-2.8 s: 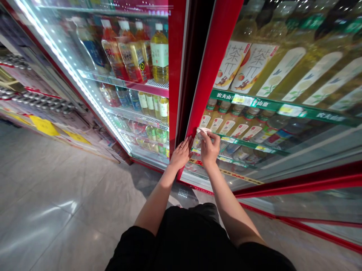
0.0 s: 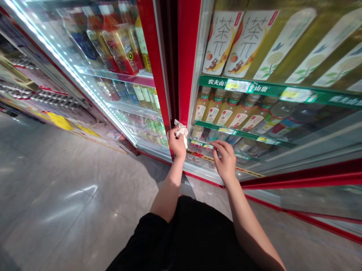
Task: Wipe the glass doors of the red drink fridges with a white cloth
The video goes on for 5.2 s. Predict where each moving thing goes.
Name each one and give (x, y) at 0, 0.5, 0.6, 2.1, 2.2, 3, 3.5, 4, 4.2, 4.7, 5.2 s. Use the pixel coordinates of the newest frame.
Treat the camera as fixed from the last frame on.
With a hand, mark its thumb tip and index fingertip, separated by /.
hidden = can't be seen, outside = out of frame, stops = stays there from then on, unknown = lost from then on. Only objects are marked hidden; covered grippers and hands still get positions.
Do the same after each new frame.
white cloth: (182, 130) (182, 132) (182, 129) (192, 127) (191, 127) (202, 133) (212, 137) (218, 138) (211, 132) (219, 133) (225, 131)
left hand: (179, 135)/(179, 128) (189, 135)/(182, 128) (188, 133)/(182, 127) (191, 128)/(194, 126) (189, 128)/(192, 126) (202, 132)/(203, 131) (210, 137)/(213, 135) (215, 139)/(219, 137) (209, 133)/(213, 131) (217, 133)/(220, 132) (222, 134)/(226, 132)
right hand: (214, 149)/(209, 144) (220, 150)/(213, 145) (223, 150)/(216, 146) (230, 153)/(233, 138) (231, 153)/(236, 139) (238, 155)/(247, 142) (245, 158)/(257, 147) (246, 158)/(260, 145) (246, 157)/(260, 145) (249, 161)/(262, 148) (253, 164)/(268, 151)

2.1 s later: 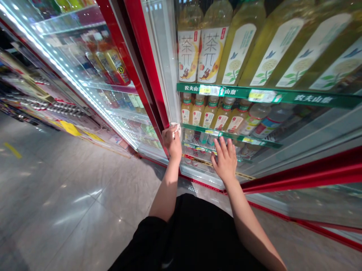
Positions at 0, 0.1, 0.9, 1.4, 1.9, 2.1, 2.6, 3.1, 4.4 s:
white cloth: (176, 129) (175, 130) (186, 135) (194, 138) (201, 140) (193, 134) (200, 135) (205, 133) (219, 141)
left hand: (175, 130)/(178, 129) (173, 131)/(175, 129) (185, 135)/(186, 133) (193, 139)/(195, 137) (198, 141)/(201, 139) (192, 134)/(194, 133) (199, 135)/(201, 133) (203, 136)/(206, 133) (218, 145)/(222, 142)
right hand: (213, 154)/(214, 140) (214, 154)/(216, 140) (221, 156)/(224, 143) (227, 159)/(233, 147) (230, 159)/(238, 145) (229, 158)/(237, 145) (232, 162)/(240, 149) (237, 165)/(246, 151) (235, 164)/(244, 150)

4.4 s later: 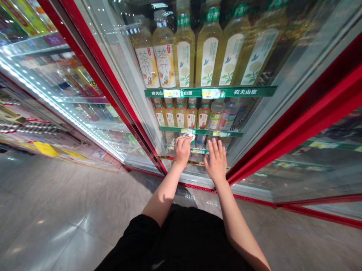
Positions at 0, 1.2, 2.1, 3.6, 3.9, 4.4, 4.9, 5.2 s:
white cloth: (189, 137) (204, 130) (232, 135) (261, 130) (246, 138) (246, 141) (251, 138) (241, 142)
left hand: (189, 140)/(193, 138) (202, 134)/(206, 131) (233, 138)/(238, 135) (262, 138)/(268, 136) (246, 143)/(253, 141) (247, 146)/(253, 144) (250, 144)/(257, 140) (241, 146)/(248, 143)
right hand: (207, 155)/(209, 141) (219, 156)/(224, 142) (263, 145)/(287, 127) (261, 148)/(272, 130) (260, 147)/(276, 130) (263, 148)/(276, 130) stops

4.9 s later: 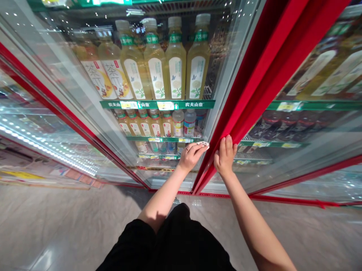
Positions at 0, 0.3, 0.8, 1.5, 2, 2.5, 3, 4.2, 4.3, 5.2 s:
white cloth: (204, 145) (197, 149) (198, 149) (201, 151) (211, 142) (197, 139) (195, 135) (200, 145) (199, 146) (194, 146)
left hand: (203, 150)/(208, 146) (197, 152)/(202, 149) (198, 155)/(202, 151) (200, 156)/(207, 153) (208, 147)/(214, 144) (192, 142)/(205, 140) (187, 137)/(203, 138) (190, 144)/(203, 148) (189, 144)/(203, 147) (163, 147)/(169, 147)
right hand: (217, 152)/(223, 138) (216, 153)/(223, 139) (209, 155)/(219, 148) (212, 153)/(214, 152) (212, 150)/(218, 146) (210, 151)/(218, 147) (210, 153)/(217, 148) (205, 159)/(207, 155) (200, 157)/(203, 147) (193, 148)/(189, 143)

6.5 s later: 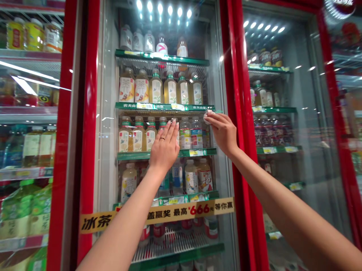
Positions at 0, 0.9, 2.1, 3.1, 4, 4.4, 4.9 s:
white cloth: (207, 117) (202, 117) (197, 121) (192, 120) (184, 119) (181, 113) (180, 115)
left hand: (175, 141)/(180, 122) (175, 142)/(180, 122) (175, 141)/(179, 123) (176, 142)/(180, 122) (172, 146)/(175, 126) (170, 152)/(173, 131) (171, 153)/(172, 133)
right hand: (211, 121)/(201, 118) (206, 121)/(195, 118) (200, 126)/(190, 123) (195, 128)/(185, 125) (188, 126)/(177, 123) (185, 120)/(175, 117) (181, 121)/(172, 118)

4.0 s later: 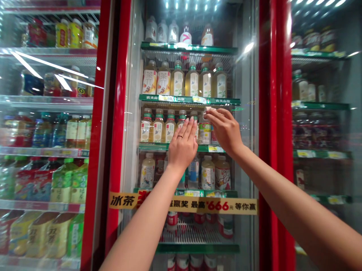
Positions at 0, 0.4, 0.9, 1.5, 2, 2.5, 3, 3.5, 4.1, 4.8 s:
white cloth: (208, 112) (205, 106) (203, 107) (197, 108) (195, 110) (191, 113) (191, 108) (188, 108) (175, 110) (169, 112)
left hand: (193, 139)/(198, 118) (191, 145)/(195, 124) (191, 146)/(193, 126) (190, 146)/(194, 127) (186, 151)/(189, 139) (178, 152)/(179, 133) (182, 162)/(178, 143) stops
right hand: (211, 120)/(199, 116) (209, 113)/(197, 110) (205, 113)/(195, 111) (199, 114)/(190, 112) (199, 118)/(187, 113) (195, 121)/(185, 116) (193, 117)/(183, 112) (191, 116)/(180, 110) (179, 117)/(167, 114) (175, 120)/(162, 117)

